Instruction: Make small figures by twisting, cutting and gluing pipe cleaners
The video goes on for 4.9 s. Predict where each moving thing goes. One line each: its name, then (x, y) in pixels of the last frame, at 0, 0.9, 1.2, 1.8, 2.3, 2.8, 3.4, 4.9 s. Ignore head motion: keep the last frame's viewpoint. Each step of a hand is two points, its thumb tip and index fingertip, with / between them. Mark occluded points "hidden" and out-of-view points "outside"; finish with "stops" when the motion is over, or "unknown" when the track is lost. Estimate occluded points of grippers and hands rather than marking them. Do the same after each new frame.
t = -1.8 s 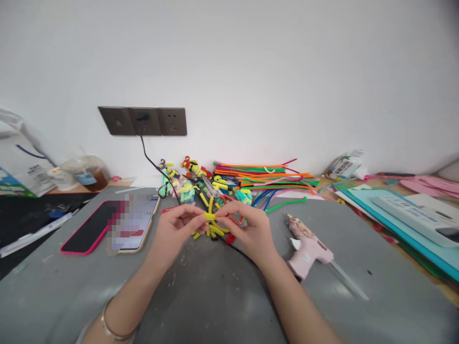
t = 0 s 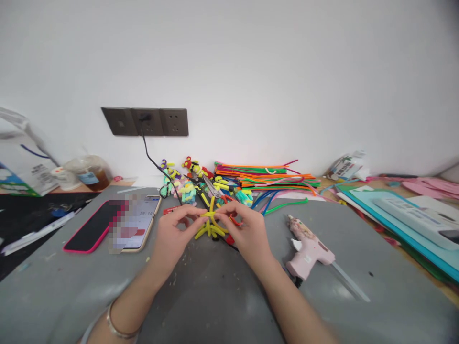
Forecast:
short yellow pipe cleaner piece: (209, 215) (198, 212) (198, 212) (206, 213) (194, 209) (196, 214) (204, 223) (198, 228)
left hand: (206, 216)/(206, 216) (202, 209)/(201, 210) (204, 211)/(203, 205) (212, 218)/(212, 216) (201, 206)/(201, 209) (209, 210)/(202, 213) (216, 230)/(214, 232) (201, 230)/(200, 232)
right hand: (219, 212)/(217, 220) (213, 223)/(206, 220) (211, 227)/(202, 227) (211, 213)/(218, 216) (212, 222)/(211, 224) (214, 225)/(214, 228) (206, 223)/(210, 223) (208, 241)/(206, 241)

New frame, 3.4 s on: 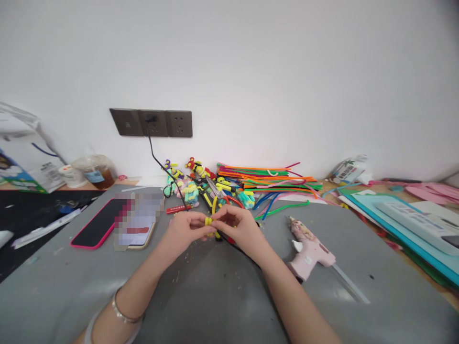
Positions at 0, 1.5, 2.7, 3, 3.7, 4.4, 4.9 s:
short yellow pipe cleaner piece: (209, 221) (201, 226) (205, 229) (202, 231) (202, 231) (202, 231) hidden
left hand: (219, 229)/(216, 231) (203, 229)/(202, 231) (209, 231)/(209, 232) (205, 223)/(208, 228) (179, 190)/(180, 188) (191, 202)/(192, 212) (200, 233)/(205, 236)
right hand: (209, 222)/(212, 222) (210, 240)/(208, 240) (213, 237)/(211, 237) (207, 248)/(207, 243) (217, 217)/(216, 221) (227, 206)/(224, 192) (223, 209)/(216, 208)

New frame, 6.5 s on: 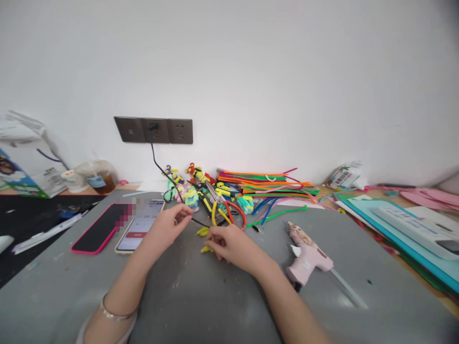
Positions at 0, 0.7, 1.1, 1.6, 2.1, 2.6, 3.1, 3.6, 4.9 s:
long pink pipe cleaner: (172, 234) (172, 234) (172, 234) (172, 234) (172, 234) (182, 226) (195, 218) (205, 217) (219, 229)
left hand: (192, 217)/(193, 218) (201, 235)/(202, 236) (197, 234)/(198, 235) (198, 216)/(190, 230) (177, 217)/(171, 225) unknown
right hand: (208, 244)/(209, 251) (209, 237)/(208, 250) (213, 225)/(209, 226) (221, 215)/(214, 215) (237, 205)/(230, 200) (242, 202)/(239, 196) (251, 195)/(257, 188) (238, 199)/(234, 189) (221, 214)/(221, 211)

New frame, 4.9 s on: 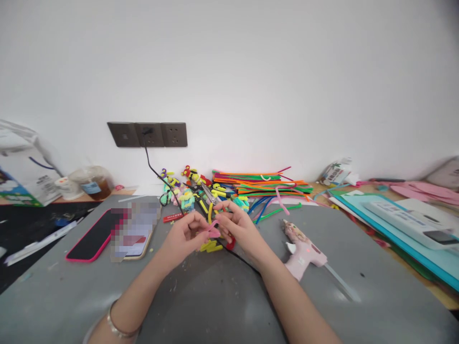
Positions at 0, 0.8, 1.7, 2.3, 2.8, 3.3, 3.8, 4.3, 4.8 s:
long pink pipe cleaner: (213, 230) (216, 219) (214, 221) (218, 226) (222, 224) (222, 216) (225, 211) (235, 215) (226, 210)
left hand: (215, 232)/(204, 232) (212, 223)/(208, 218) (209, 225)/(209, 230) (214, 233)/(212, 237) (217, 237)/(217, 240) (209, 224)/(200, 233) (200, 214)/(193, 217) (215, 234)/(218, 238) (198, 212)/(192, 217)
right hand: (215, 215)/(216, 212) (236, 199)/(238, 200) (214, 214)/(212, 223) (214, 215)/(216, 215) (218, 210)/(220, 209) (221, 206)/(224, 200) (239, 197)/(241, 193) (244, 195)/(247, 191) (252, 193)/(256, 191)

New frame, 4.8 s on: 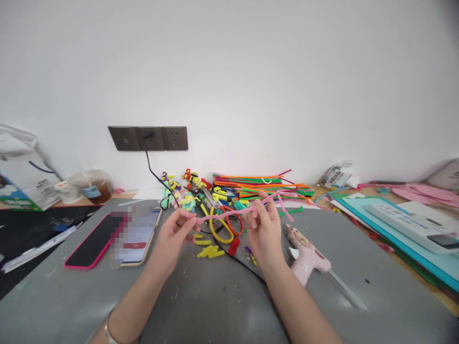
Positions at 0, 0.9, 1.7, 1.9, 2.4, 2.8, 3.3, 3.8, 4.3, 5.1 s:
long pink pipe cleaner: (228, 215) (228, 234) (215, 264) (215, 265) (215, 266) (205, 218) (211, 216) (224, 216) (224, 213) (222, 244)
left hand: (200, 217)/(194, 222) (184, 209)/(181, 215) (210, 228)/(205, 234) (213, 230)/(208, 233) (212, 231)/(210, 234) (189, 210)/(183, 211) (194, 216)/(188, 216) (208, 224)/(196, 231) (207, 226)/(195, 229) (217, 272)/(230, 261)
right hand: (254, 198)/(258, 196) (245, 200)/(254, 224) (214, 237)/(235, 254) (214, 240)/(234, 256) (211, 242)/(229, 258) (228, 214)/(229, 231) (231, 210)/(231, 209) (240, 204)/(242, 208) (244, 203)/(242, 199) (232, 217)/(225, 215)

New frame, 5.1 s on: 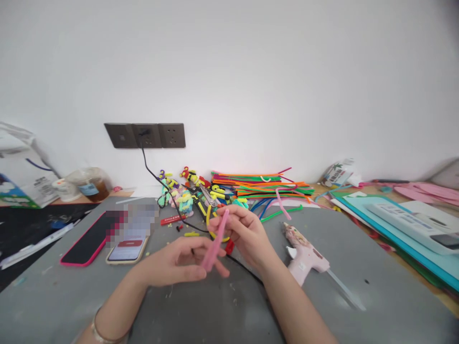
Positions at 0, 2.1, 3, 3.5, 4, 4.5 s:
long pink pipe cleaner: (216, 243) (184, 209) (177, 206) (173, 204) (184, 209) (184, 210)
scissors with red and yellow handles: (213, 204) (230, 203) (215, 229) (210, 235) (212, 232) (221, 218)
left hand: (209, 271)/(224, 259) (194, 213)/(196, 213) unknown
right hand: (226, 215)/(219, 213) (234, 218)/(221, 218) (226, 211)/(217, 262) (218, 220)/(216, 271) (211, 217)/(215, 259) (220, 208)/(220, 241)

